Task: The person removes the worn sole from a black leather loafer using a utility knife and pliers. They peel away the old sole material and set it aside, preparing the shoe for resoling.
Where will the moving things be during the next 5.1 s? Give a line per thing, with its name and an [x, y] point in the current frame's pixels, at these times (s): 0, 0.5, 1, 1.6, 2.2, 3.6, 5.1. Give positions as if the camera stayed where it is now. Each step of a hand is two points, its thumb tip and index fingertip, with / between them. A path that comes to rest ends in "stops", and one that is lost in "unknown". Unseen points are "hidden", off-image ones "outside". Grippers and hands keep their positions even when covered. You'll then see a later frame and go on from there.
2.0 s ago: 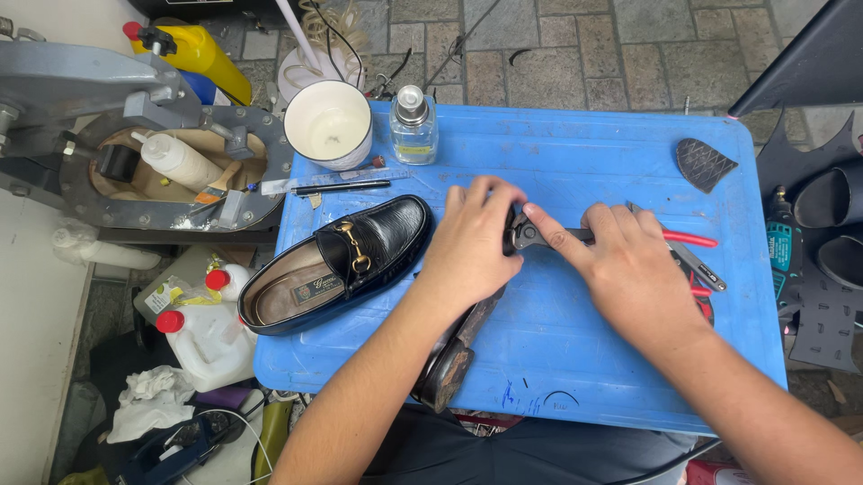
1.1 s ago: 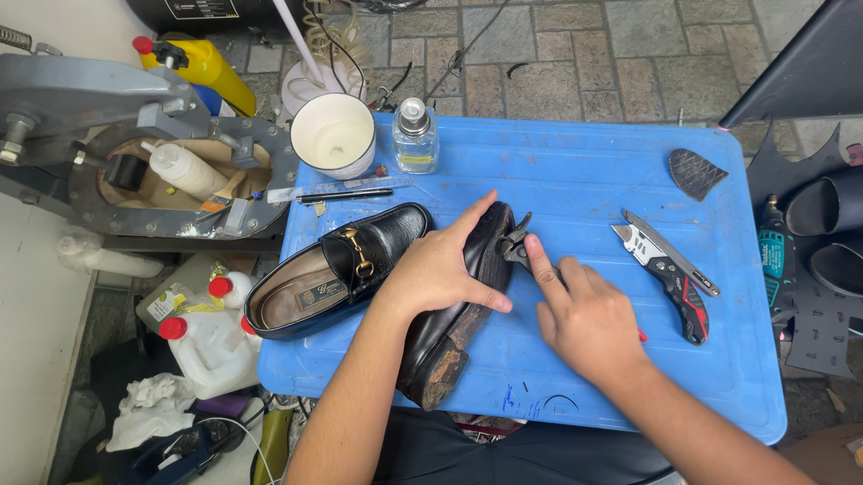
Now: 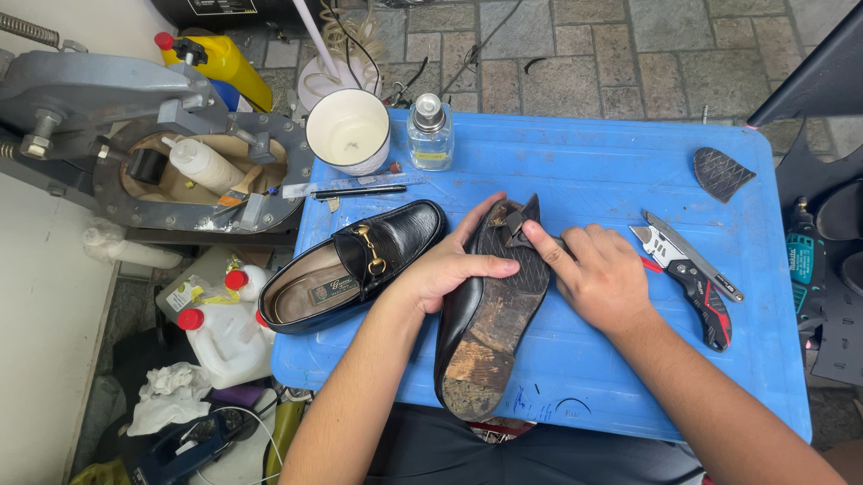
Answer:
black leather loafer with worn sole: [488, 310] [488, 309] [490, 297] [490, 284] [516, 320] [536, 340] [535, 343]
red-handled pliers: [577, 248] [587, 254] [599, 253] [601, 268] [608, 262] stops
black rubber half sole: [518, 256] [528, 257] [524, 234] [526, 232] [522, 263] [520, 279] [522, 285]
left hand: [514, 272]/[507, 194] [529, 243]/[524, 210] [524, 231]/[510, 200] [536, 184]/[512, 173] [534, 209]/[531, 205] [534, 268]/[527, 226] [527, 281]/[525, 255]
right hand: [559, 261]/[524, 222] [582, 280]/[552, 212] [597, 274]/[599, 202] [584, 245]/[595, 201] [552, 212]/[530, 201] [544, 220]/[520, 221] [534, 225]/[512, 230]

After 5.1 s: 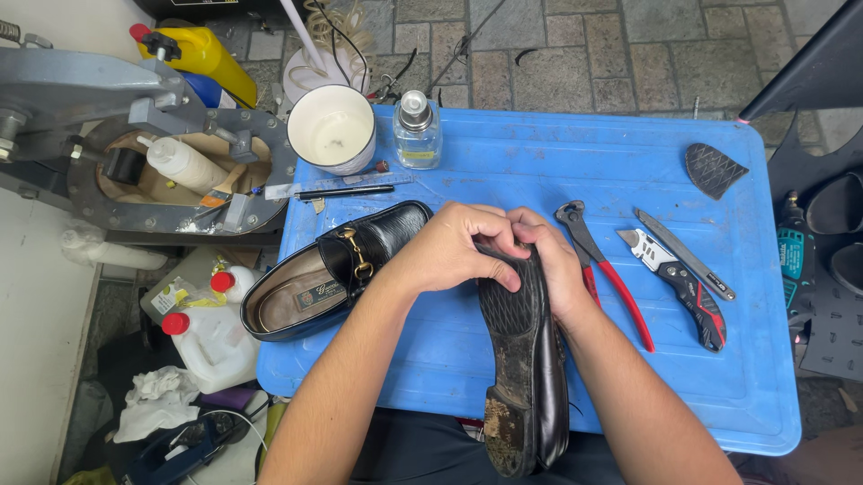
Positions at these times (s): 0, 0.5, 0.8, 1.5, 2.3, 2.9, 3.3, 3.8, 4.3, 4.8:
black leather loafer with worn sole: [526, 350] [543, 348] [536, 347] [551, 355] [538, 356] [519, 331] [506, 324] [482, 325] [442, 297] [441, 294]
black rubber half sole: [512, 291] [532, 292] [523, 281] [533, 302] [514, 301] [524, 267] [506, 253] [503, 238] [522, 267] [515, 269]
left hand: [516, 287]/[514, 260] [540, 271]/[532, 271] [536, 290]/[537, 250] [544, 300]/[511, 294] [512, 318]/[481, 282] [512, 274]/[500, 236] [486, 253]/[469, 235] [519, 295]/[442, 193] [492, 305]/[530, 204] [496, 312]/[531, 212]
right hand: [524, 228]/[501, 233] [543, 220]/[529, 231] [545, 219]/[528, 227] [543, 225]/[532, 234] [534, 230]/[519, 241] [555, 223]/[532, 223] [541, 224]/[514, 217] [502, 254]/[507, 225] [511, 295]/[538, 257] [488, 285]/[521, 268]

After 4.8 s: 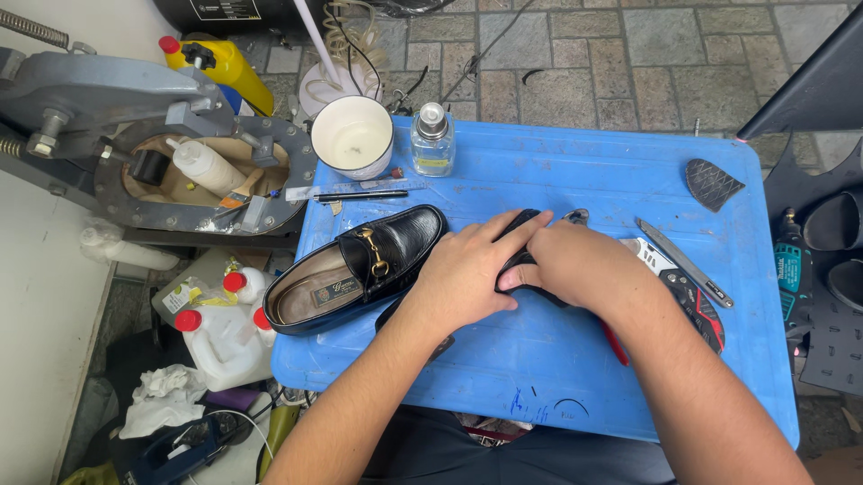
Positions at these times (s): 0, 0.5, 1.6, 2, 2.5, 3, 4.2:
black leather loafer with worn sole: [458, 290] [462, 300] [463, 294] [461, 305] [464, 304] [463, 288] [478, 285]
black rubber half sole: [529, 269] [527, 272] [523, 264] [522, 270] [520, 280] [538, 266] [513, 294]
left hand: [509, 310]/[548, 213] [519, 306]/[548, 214] [504, 314]/[547, 203] [495, 312]/[547, 211] [502, 310]/[550, 210] [513, 296]/[550, 223] [536, 247]/[514, 220]
right hand: [503, 283]/[533, 269] [520, 282]/[536, 277] [511, 285]/[543, 282] [519, 288]/[535, 280] [512, 287]/[526, 286] [540, 282]/[554, 287] [495, 328]/[513, 332]

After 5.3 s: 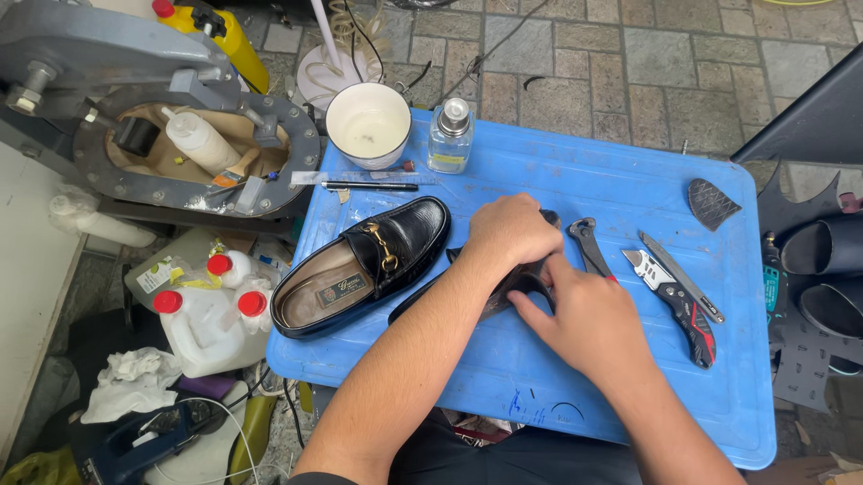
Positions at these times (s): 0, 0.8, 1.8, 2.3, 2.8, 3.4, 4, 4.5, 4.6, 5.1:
black leather loafer with worn sole: [488, 286] [491, 283] [489, 268] [498, 277] stops
black rubber half sole: [531, 283] [525, 290] [520, 281] [524, 287] [526, 278] [526, 287] [552, 274] [537, 279] [538, 283] [566, 289]
left hand: [554, 255]/[533, 232] [551, 260]/[526, 233] [474, 308]/[490, 223] [480, 308]/[500, 224] [476, 318]/[501, 224] [478, 327]/[511, 235] [484, 323]/[516, 235] stops
right hand: [518, 298]/[547, 283] [518, 315]/[535, 317] [509, 284]/[533, 274] [515, 274]/[538, 274] [508, 279]/[530, 244] [514, 276]/[521, 269] [523, 280]/[537, 251] [525, 296]/[534, 286] [526, 294]/[534, 289] [551, 290]/[570, 292]

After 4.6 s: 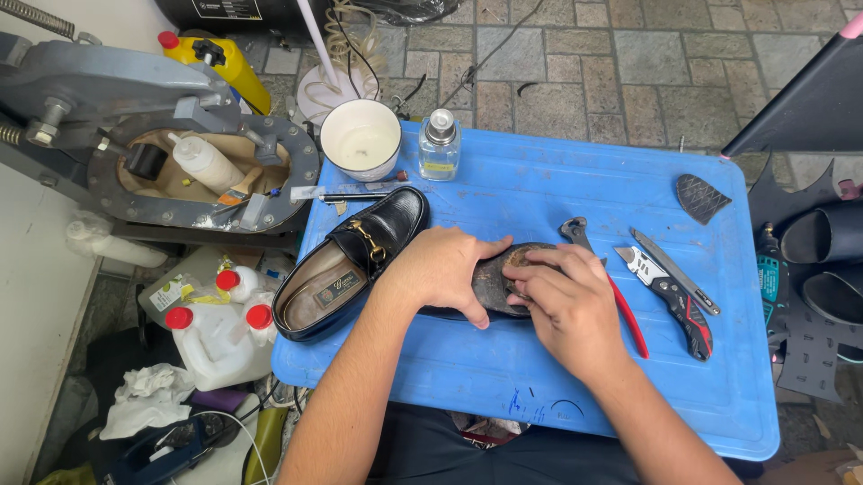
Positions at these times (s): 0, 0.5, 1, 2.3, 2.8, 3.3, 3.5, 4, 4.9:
black leather loafer with worn sole: [485, 280] [487, 281] [482, 284] [489, 291] [489, 293] [516, 263] [520, 261] [527, 256] [532, 242]
black rubber half sole: [526, 283] [554, 287] [535, 290] [580, 283] [648, 206] [657, 205] stops
left hand: [476, 332]/[508, 240] [481, 330]/[505, 241] [477, 334]/[503, 255] [481, 342]/[512, 243] [484, 340]/[513, 243] [512, 309]/[519, 212] [517, 305]/[520, 211] [520, 311]/[511, 216] outside
right hand: [515, 295]/[522, 289] [540, 289]/[559, 291] [511, 329]/[516, 259] [591, 273]/[602, 268] [651, 216]/[702, 178] [567, 276]/[596, 206] [573, 275]/[596, 217] [583, 272]/[603, 218] [607, 246]/[610, 217]

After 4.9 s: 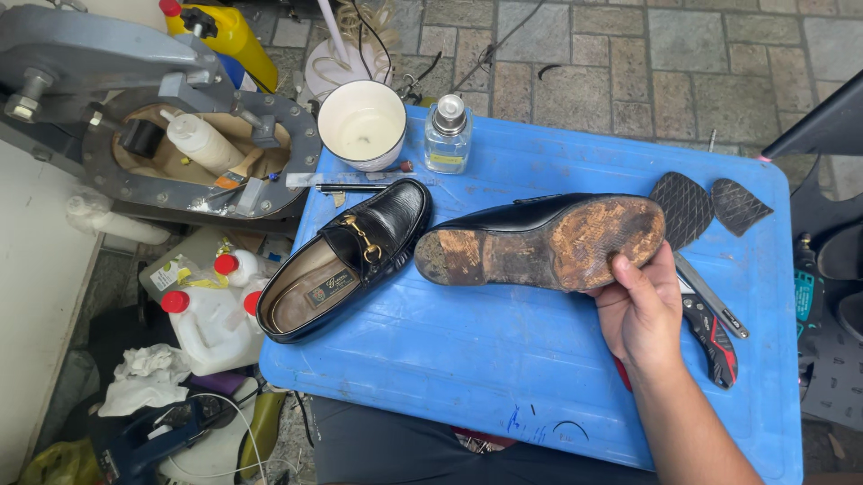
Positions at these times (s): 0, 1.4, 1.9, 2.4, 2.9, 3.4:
black leather loafer with worn sole: [539, 245] [562, 259] [553, 271] [544, 281] [542, 284] [539, 293]
left hand: outside [549, 334]/[520, 217] [579, 336]/[498, 227] [583, 336]/[479, 233] [578, 331]/[473, 238] [566, 325]/[474, 231]
right hand: [622, 254]/[627, 220] [598, 292]/[630, 215] [585, 299]/[616, 213] [585, 293]/[591, 226] [589, 289]/[584, 233] [574, 286]/[570, 234]

